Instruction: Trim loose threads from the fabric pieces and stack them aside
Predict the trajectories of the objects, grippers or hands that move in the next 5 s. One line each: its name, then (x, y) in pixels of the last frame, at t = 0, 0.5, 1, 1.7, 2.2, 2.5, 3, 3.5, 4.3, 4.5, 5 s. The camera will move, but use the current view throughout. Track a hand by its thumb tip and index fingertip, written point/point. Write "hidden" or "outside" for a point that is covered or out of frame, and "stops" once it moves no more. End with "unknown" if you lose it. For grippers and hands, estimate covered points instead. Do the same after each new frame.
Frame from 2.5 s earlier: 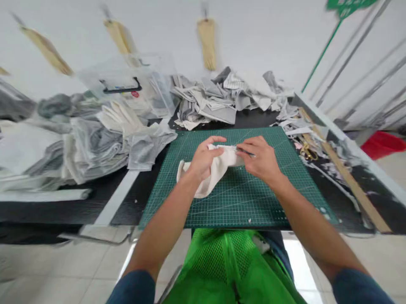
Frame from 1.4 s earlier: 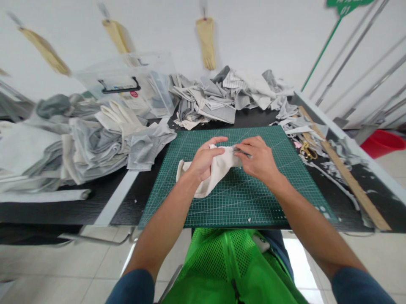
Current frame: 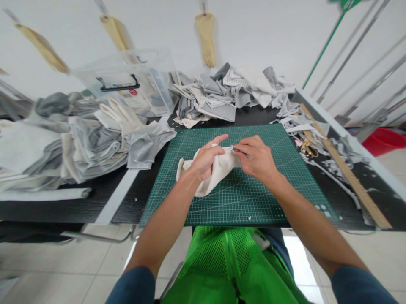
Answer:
small black thread snips: (240, 151) (239, 153) (238, 153) (256, 139) (245, 150) (266, 136) (246, 151) (253, 147) (244, 147) (241, 147) (239, 149)
left hand: (225, 153)/(228, 136) (226, 155)/(228, 136) (225, 156)/(229, 137) (232, 153)/(231, 142) (232, 145)/(231, 152) (231, 142)/(232, 152) (237, 163)/(235, 150) (227, 150)/(220, 148) (221, 144)/(219, 139) (219, 143)/(217, 138) (222, 145)/(220, 139)
right hand: (236, 151)/(231, 150) (235, 152)/(230, 152) (234, 153)/(229, 152) (251, 138)/(248, 139) (233, 152)/(236, 153) (256, 131)/(256, 145) (236, 154)/(236, 157) (240, 151)/(241, 153) (242, 149)/(235, 138) (240, 151)/(233, 142) (237, 153)/(230, 144)

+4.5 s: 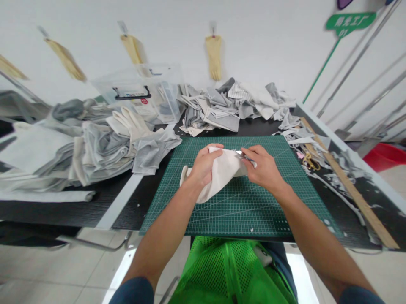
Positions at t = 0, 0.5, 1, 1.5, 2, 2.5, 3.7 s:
small black thread snips: (246, 157) (243, 159) (244, 158) (245, 158) (245, 158) (246, 158) (260, 154)
left hand: (225, 153)/(222, 148) (227, 155)/(225, 149) (229, 155)/(226, 149) (231, 156)/(227, 149) (232, 157)/(229, 148) (234, 158)/(230, 149) (236, 158)/(231, 150)
right hand: (244, 161)/(238, 152) (242, 163)/(235, 153) (242, 160)/(236, 152) (243, 160)/(236, 155) (243, 159)/(237, 155) (244, 160)/(237, 155) (245, 153)/(246, 153)

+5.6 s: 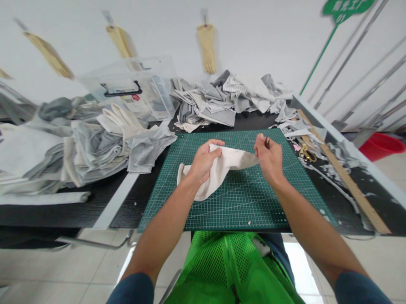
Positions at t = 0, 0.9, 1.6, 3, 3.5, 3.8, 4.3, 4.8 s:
small black thread snips: (266, 142) (260, 146) (254, 151) (241, 152) stops
left hand: (224, 152)/(223, 145) (224, 152)/(223, 146) (234, 157)/(230, 145) (222, 143)/(220, 148) (224, 145)/(222, 149) stops
right hand: (259, 137)/(255, 151) (248, 140)/(246, 150) (237, 152)/(237, 154) (239, 154)/(234, 148) stops

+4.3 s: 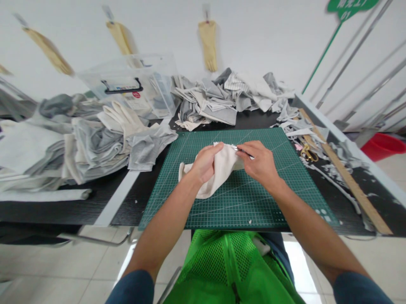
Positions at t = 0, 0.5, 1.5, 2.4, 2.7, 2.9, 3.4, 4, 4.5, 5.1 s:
small black thread snips: (243, 151) (243, 151) (242, 152) (248, 152) (250, 154) (248, 156) (254, 151) (243, 153) stops
left hand: (226, 144)/(224, 148) (227, 144)/(225, 148) (227, 144)/(228, 149) (235, 152)/(234, 155) (235, 152)/(233, 156) (233, 152)/(231, 154) (232, 152)/(229, 154) (224, 147)/(224, 145) (225, 147)/(222, 141) (227, 148)/(224, 140)
right hand: (239, 152)/(235, 149) (240, 152)/(236, 150) (239, 153)/(235, 150) (234, 154)/(234, 147) (236, 152)/(235, 154) (237, 152)/(235, 154) (243, 147)/(244, 154) (237, 155)/(234, 148) stops

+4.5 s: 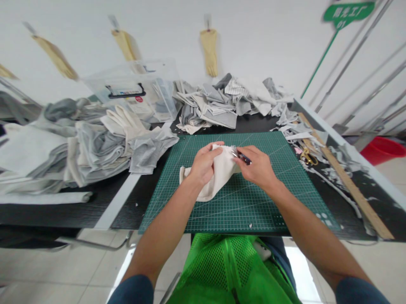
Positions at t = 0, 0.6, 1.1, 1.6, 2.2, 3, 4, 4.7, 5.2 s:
left hand: (225, 151)/(223, 144) (228, 151)/(225, 144) (231, 154)/(227, 144) (232, 155)/(229, 145) (234, 155)/(230, 146) (228, 157)/(225, 146) (226, 153)/(222, 143) (229, 155)/(225, 145) (231, 155)/(226, 145)

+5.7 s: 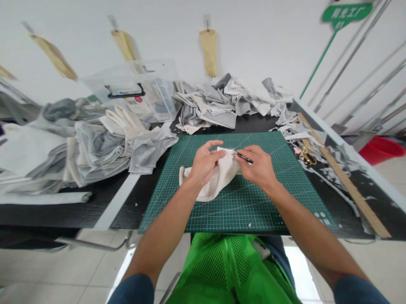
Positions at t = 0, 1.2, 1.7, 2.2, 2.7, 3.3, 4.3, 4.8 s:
small black thread snips: (243, 157) (242, 157) (242, 158) (245, 155) (257, 148) (272, 144) (254, 152) (243, 155)
left hand: (228, 153)/(223, 143) (232, 157)/(227, 145) (233, 157)/(228, 145) (231, 160)/(227, 146) (229, 160)/(227, 147) (230, 159)/(228, 149) (231, 153)/(229, 154) (227, 151)/(222, 146)
right hand: (237, 157)/(234, 154) (237, 157)/(234, 156) (237, 157)/(234, 156) (236, 158)/(238, 157) (241, 150)/(243, 144) (261, 138)/(258, 142) (238, 155)/(241, 153) (237, 159)/(237, 148)

